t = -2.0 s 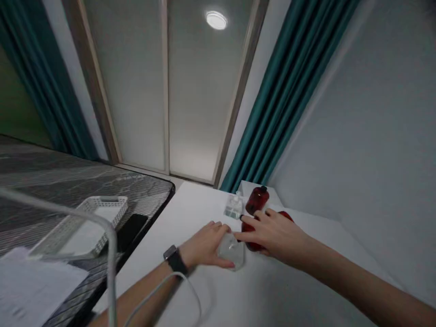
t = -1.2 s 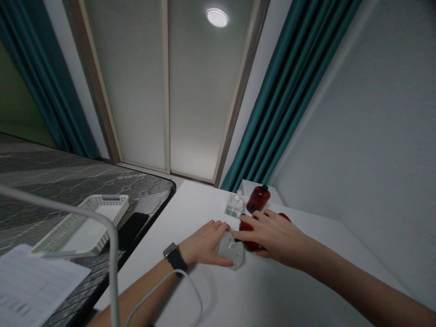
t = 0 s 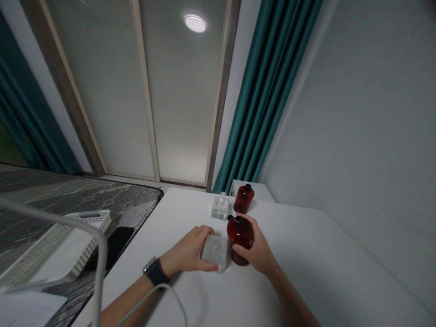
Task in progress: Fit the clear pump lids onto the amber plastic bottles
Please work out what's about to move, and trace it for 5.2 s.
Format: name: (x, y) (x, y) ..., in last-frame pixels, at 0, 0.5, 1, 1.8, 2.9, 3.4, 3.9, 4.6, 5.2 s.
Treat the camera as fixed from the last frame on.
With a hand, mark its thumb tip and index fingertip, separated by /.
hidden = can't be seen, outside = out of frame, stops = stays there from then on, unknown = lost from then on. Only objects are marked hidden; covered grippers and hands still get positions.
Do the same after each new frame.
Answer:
amber plastic bottle with white label: (240, 238) (242, 227) (204, 213) (199, 211) (200, 204) stops
clear square bottle: (215, 252) (216, 251) (216, 252) (216, 252) (225, 237) stops
small black screw cap: hidden (231, 217) (231, 217) (231, 217) (231, 217) (231, 217) (231, 217) (230, 218) (242, 217)
left hand: (214, 270)/(214, 239) (216, 255)/(215, 231) (200, 222)/(197, 207) (199, 220)/(198, 202) (215, 243)/(223, 224) stops
right hand: (236, 245)/(239, 216) (242, 231)/(250, 208) (202, 217)/(206, 196) (223, 259)/(221, 228) (228, 251)/(229, 222) (230, 250)/(230, 221) (235, 247)/(231, 222) (234, 223)/(227, 214) (245, 219)/(240, 212)

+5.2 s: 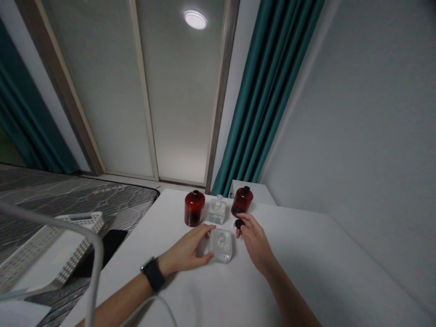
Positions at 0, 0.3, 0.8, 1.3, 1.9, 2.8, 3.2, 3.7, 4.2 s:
small black screw cap: (239, 223) (243, 223) (223, 234) (222, 236) (238, 223) (235, 234) stops
clear pump lid with tube: hidden hidden hidden hidden hidden (264, 238) (241, 231) (239, 231) (228, 232)
left hand: (210, 254)/(217, 229) (209, 254)/(217, 228) (209, 250)/(218, 235) (211, 251)/(221, 234) (211, 250)/(220, 235) (212, 247)/(220, 239) (211, 249)/(219, 239) (210, 242)/(215, 224) (207, 229)/(209, 233)
right hand: (242, 225)/(237, 217) (247, 222)/(243, 223) (225, 239)/(225, 237) (225, 241)/(225, 238) (239, 228)/(238, 226) (264, 248)/(267, 240) (247, 231)/(239, 229) (242, 234)/(242, 225) (231, 248)/(232, 227)

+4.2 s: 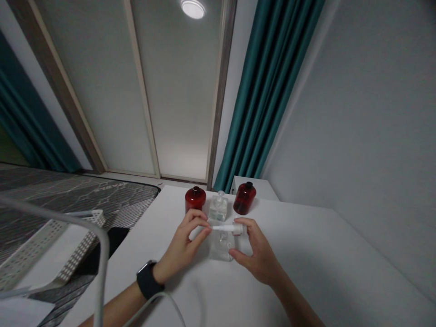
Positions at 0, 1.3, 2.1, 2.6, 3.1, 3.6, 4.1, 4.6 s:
left hand: (208, 227)/(210, 230) (216, 240)/(220, 235) (220, 238)/(220, 233) (218, 237)/(219, 235) stops
right hand: (233, 246)/(234, 223) (231, 232)/(224, 216) (226, 240)/(220, 221) (227, 236)/(227, 217) (226, 237)/(230, 215) (230, 241)/(230, 216) stops

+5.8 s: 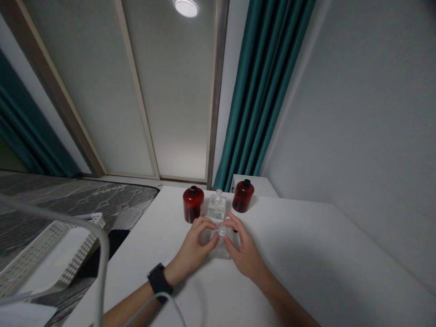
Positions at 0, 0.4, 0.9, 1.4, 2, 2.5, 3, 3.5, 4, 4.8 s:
amber plastic bottle with white label: (193, 204) (193, 204) (193, 204) (193, 204) (193, 204) (193, 204) (193, 204) (193, 204) (192, 205) (207, 223)
clear square bottle: (221, 244) (221, 243) (220, 242) (220, 242) (222, 239) (253, 215) stops
clear pump lid with tube: (222, 231) (222, 232) (222, 231) (222, 231) (222, 231) (256, 208) stops
left hand: (216, 235)/(217, 233) (216, 242)/(216, 219) (216, 247)/(220, 224) (216, 249)/(218, 226) (215, 246)/(217, 223) (213, 235)/(217, 220) (214, 239)/(219, 223) (201, 230)/(206, 230) (194, 212)/(182, 193) (204, 237)/(206, 207)
right hand: (225, 237)/(226, 214) (224, 238)/(225, 213) (223, 237)/(223, 216) (223, 236)/(226, 218) (220, 254)/(221, 218) (253, 222)/(256, 201) (252, 221)/(258, 200) (239, 230)/(228, 223) (240, 236)/(230, 230) (236, 226)/(237, 226)

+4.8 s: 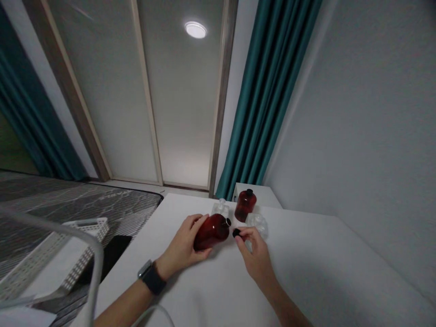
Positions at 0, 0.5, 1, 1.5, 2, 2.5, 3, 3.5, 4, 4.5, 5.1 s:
amber plastic bottle with white label: (211, 233) (216, 240) (215, 239) (214, 239) (215, 239) (215, 239) (213, 243) (213, 241) stops
left hand: (207, 246)/(210, 216) (210, 254)/(219, 224) (211, 254)/(218, 224) (211, 253)/(217, 223) (211, 256)/(217, 224) (211, 256)/(218, 224) (206, 255)/(218, 227) (205, 252)/(218, 227) stops
right hand: (239, 236)/(240, 237) (242, 235)/(240, 229) (241, 237)/(235, 225) (240, 237)/(235, 225) (243, 234)/(245, 228) (239, 237)/(240, 237) (235, 240)/(235, 239) (234, 243)/(233, 238) stops

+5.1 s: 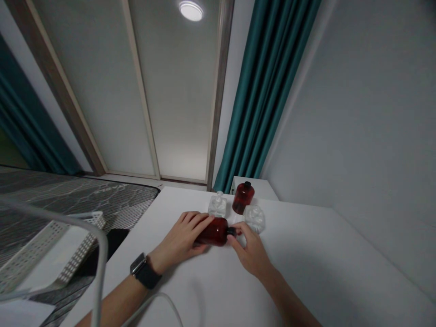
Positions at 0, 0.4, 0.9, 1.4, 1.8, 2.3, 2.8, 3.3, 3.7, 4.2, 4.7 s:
amber plastic bottle with white label: (211, 231) (212, 232) (211, 232) (211, 229) (212, 230) (214, 230) (212, 240) (213, 240) (213, 242) (210, 235) (203, 227)
small black screw cap: (232, 232) (232, 232) (230, 232) (231, 230) (232, 231) (232, 225) (217, 207) (217, 208) (218, 209) (213, 202) (204, 197)
left hand: (203, 241)/(215, 218) (204, 242)/(216, 218) (204, 245)/(216, 218) (203, 242)/(215, 216) (202, 241)/(215, 216) (211, 246)/(214, 214) (207, 236)/(216, 213) (208, 237)/(218, 215) (207, 238)/(216, 215) (203, 231)/(211, 209) (193, 223)/(201, 203)
right hand: (231, 236)/(230, 230) (234, 234)/(232, 226) (231, 237)/(227, 227) (231, 235)/(228, 227) (233, 234)/(228, 226) (235, 231)/(232, 220) (237, 233)/(225, 221) (235, 233)/(225, 220) (240, 225)/(232, 214) (247, 209)/(238, 206) (243, 183)/(245, 182)

